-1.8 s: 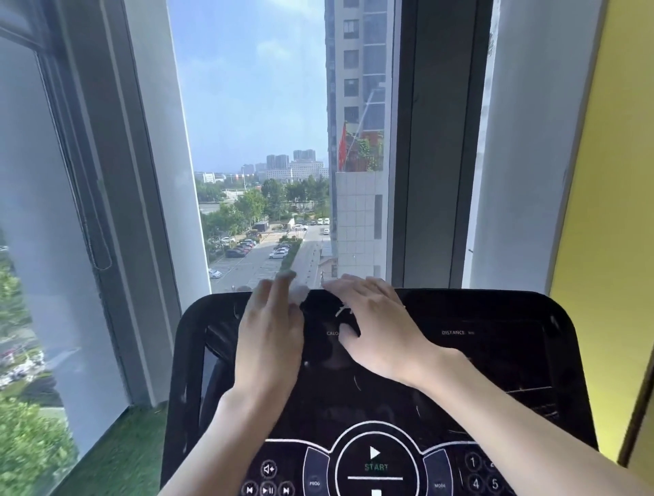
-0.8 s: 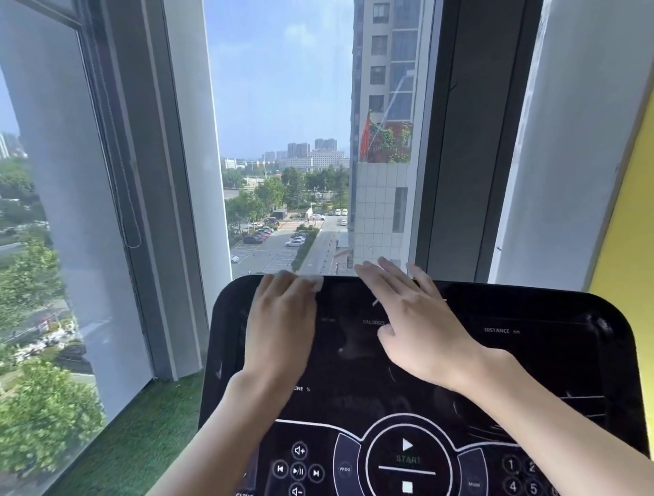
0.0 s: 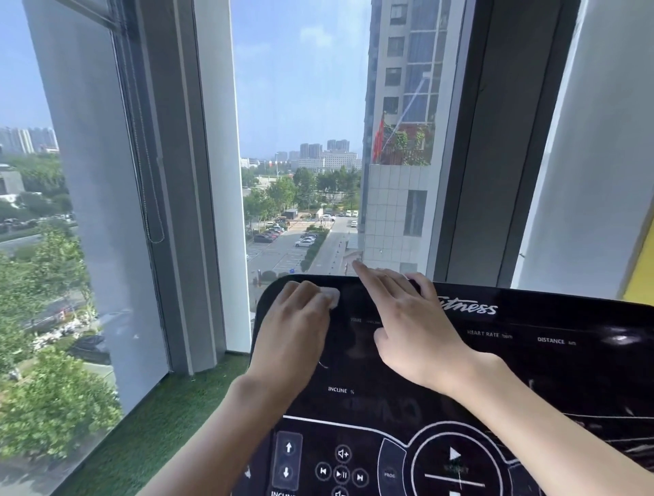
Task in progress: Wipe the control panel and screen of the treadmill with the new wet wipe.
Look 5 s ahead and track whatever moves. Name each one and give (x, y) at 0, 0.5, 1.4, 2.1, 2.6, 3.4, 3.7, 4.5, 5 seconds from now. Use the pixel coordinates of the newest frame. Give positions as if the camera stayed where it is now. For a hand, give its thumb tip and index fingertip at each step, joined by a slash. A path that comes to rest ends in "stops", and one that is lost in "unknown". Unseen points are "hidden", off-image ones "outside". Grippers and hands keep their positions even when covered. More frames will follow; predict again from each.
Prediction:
white wet wipe: (330, 298) (309, 290) (260, 322) (252, 359) (247, 381) (263, 375) (250, 420) (232, 462) (236, 482)
left hand: (317, 305)/(326, 296) (298, 302)/(311, 293) (223, 353)/(244, 317) (218, 386)/(241, 340) (213, 397)/(241, 350) (215, 409)/(249, 359) (212, 420)/(250, 364) (209, 438)/(248, 375) (209, 447)/(243, 385)
right hand: (379, 321)/(356, 255) (364, 321)/(341, 263) (285, 334)/(271, 332) (271, 365)/(262, 364) (265, 377)/(260, 387) (279, 391)/(261, 388) (267, 425)/(255, 425) (251, 450)/(252, 466) (262, 486)/(254, 492)

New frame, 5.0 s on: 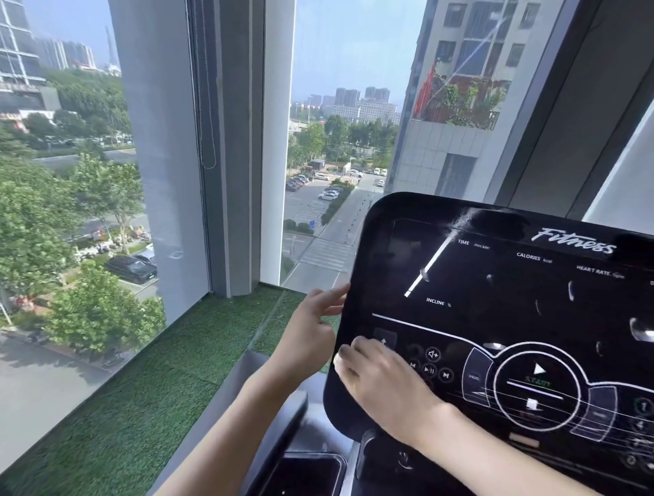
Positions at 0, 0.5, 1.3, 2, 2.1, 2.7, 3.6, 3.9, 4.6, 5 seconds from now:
white wet wipe: (338, 361) (361, 317) (355, 335) (358, 300) (354, 310) (394, 275) (364, 272) (373, 300) (346, 315) (353, 292)
left hand: (317, 330)/(357, 282) (333, 315)/(360, 288) (346, 259)/(369, 241) (335, 278)/(364, 256) (341, 278)/(368, 257) (375, 268)/(386, 260) (365, 281)/(349, 251) (349, 286)/(345, 259) (332, 287)/(346, 282) (327, 281)/(343, 283)
right hand: (365, 366)/(351, 372) (375, 328)/(361, 330) (373, 343)/(357, 339) (381, 312)/(360, 309) (385, 317)/(358, 319) (406, 262)/(394, 256) (362, 281)/(352, 261) (388, 297)/(378, 299) (356, 335)/(349, 328) (374, 299)/(364, 306)

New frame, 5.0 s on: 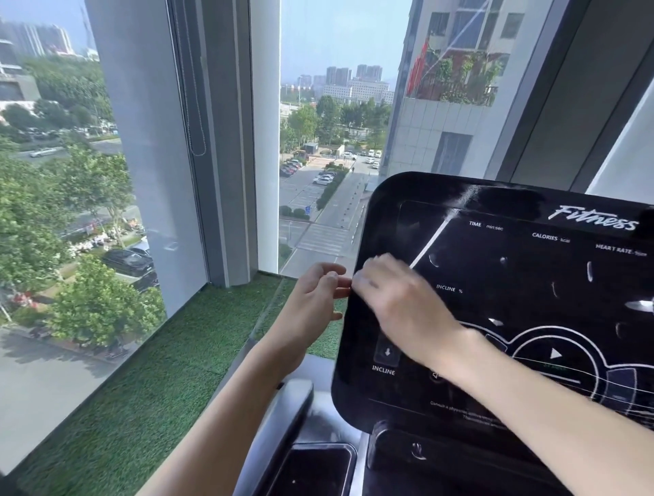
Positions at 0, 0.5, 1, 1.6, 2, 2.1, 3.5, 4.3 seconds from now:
white wet wipe: (358, 281) (371, 233) (387, 210) (438, 255) (447, 242) (423, 267) (497, 259) (502, 271)
left hand: (331, 271)/(347, 272) (331, 273)/(349, 268) (362, 253)/(366, 228) (410, 242)/(419, 181) (410, 246)/(419, 183) (410, 246)/(419, 183) (460, 234)/(482, 190) (477, 236)/(500, 193)
right hand: (380, 288)/(370, 295) (393, 248)/(382, 252) (405, 221)/(396, 222) (448, 260)/(444, 261) (457, 249)/(450, 253) (438, 269)/(431, 275) (516, 276)/(498, 266) (522, 287)/(504, 280)

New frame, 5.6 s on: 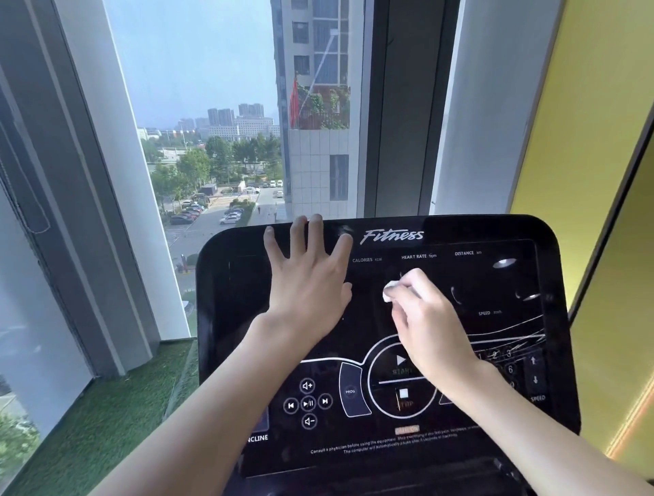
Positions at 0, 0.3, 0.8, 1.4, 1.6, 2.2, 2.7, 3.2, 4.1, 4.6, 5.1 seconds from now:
white wet wipe: (391, 290) (390, 308) (391, 286) (415, 275) (398, 303) (469, 272) (472, 284) (479, 291) (446, 316) (436, 332) (491, 290)
left hand: (348, 280)/(342, 235) (365, 287)/(366, 224) (369, 286)/(369, 225) (367, 287)/(368, 225) (370, 282)/(369, 224) (397, 293)/(409, 236) (420, 291)/(420, 232) (425, 294)/(412, 238) (414, 293)/(416, 237) (408, 294)/(413, 240) (468, 294)/(482, 240)
right hand: (402, 304)/(390, 300) (396, 321)/(385, 309) (401, 301)/(392, 288) (424, 285)/(411, 277) (408, 301)/(393, 302) (473, 287)/(458, 276) (479, 298)/(463, 286) (486, 299)/(468, 290) (439, 324)/(431, 320) (443, 345)/(432, 330) (500, 310)/(485, 291)

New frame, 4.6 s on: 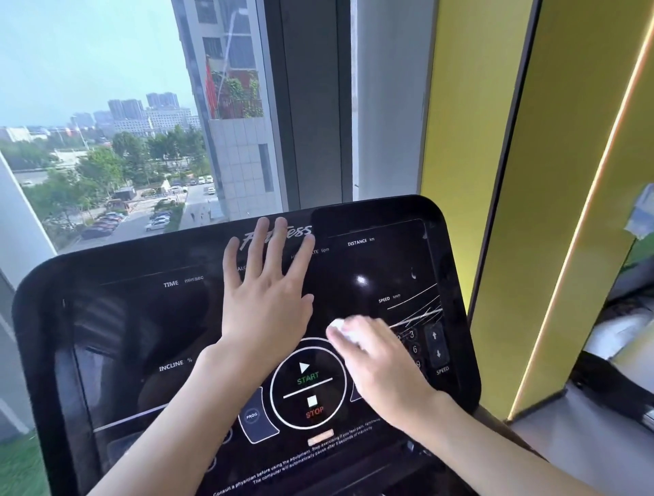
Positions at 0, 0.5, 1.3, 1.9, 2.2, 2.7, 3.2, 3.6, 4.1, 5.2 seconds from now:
white wet wipe: (339, 328) (388, 275) (403, 287) (416, 279) (444, 277) (416, 293) (410, 274) (389, 267) (406, 229) (390, 276)
left hand: (305, 295)/(302, 236) (365, 285)/(370, 228) (365, 289)/(369, 235) (406, 275)/(412, 277) (394, 264)/(402, 244) (347, 264)/(361, 217) (330, 264)/(346, 213) (332, 262)/(346, 214) (296, 277)/(317, 229) (269, 291)/(295, 243)
right hand: (348, 341)/(335, 328) (399, 294)/(383, 277) (410, 292)/(399, 286) (413, 296)/(397, 261) (445, 279)/(435, 256) (412, 311)/(407, 294) (414, 285)/(401, 277) (402, 286)/(388, 275) (410, 249)/(398, 236) (396, 293)/(383, 273)

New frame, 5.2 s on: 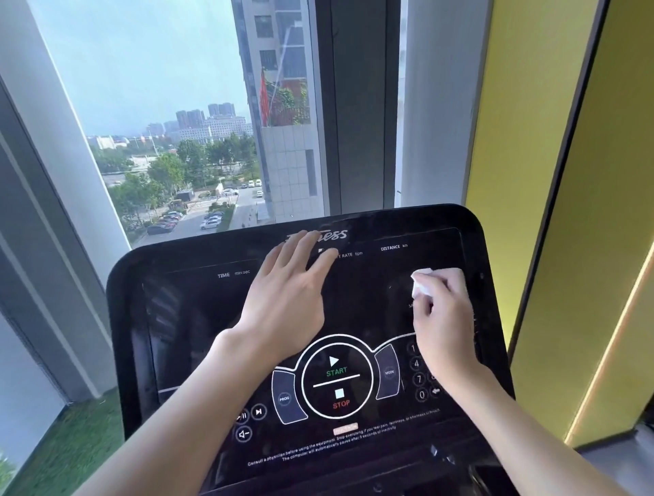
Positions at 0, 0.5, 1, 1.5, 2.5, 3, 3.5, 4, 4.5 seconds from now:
white wet wipe: (422, 282) (352, 287) (403, 301) (488, 306) (536, 295) (488, 340) (469, 279) (439, 206) (268, 232)
left hand: (306, 288)/(331, 245) (362, 288)/(353, 261) (364, 319)/(384, 304) (487, 290)/(473, 301) (526, 286)/(534, 287) (430, 235)/(428, 195) (417, 240)/(420, 202) (368, 238)/(378, 193) (203, 274)/(206, 217)
right hand: (427, 299)/(414, 278) (362, 293)/(348, 272) (432, 278)/(416, 279) (483, 255)/(459, 267) (525, 308)/(524, 280) (494, 374)/(493, 329) (458, 316)/(472, 273) (420, 248)/(434, 207) (255, 283)/(270, 225)

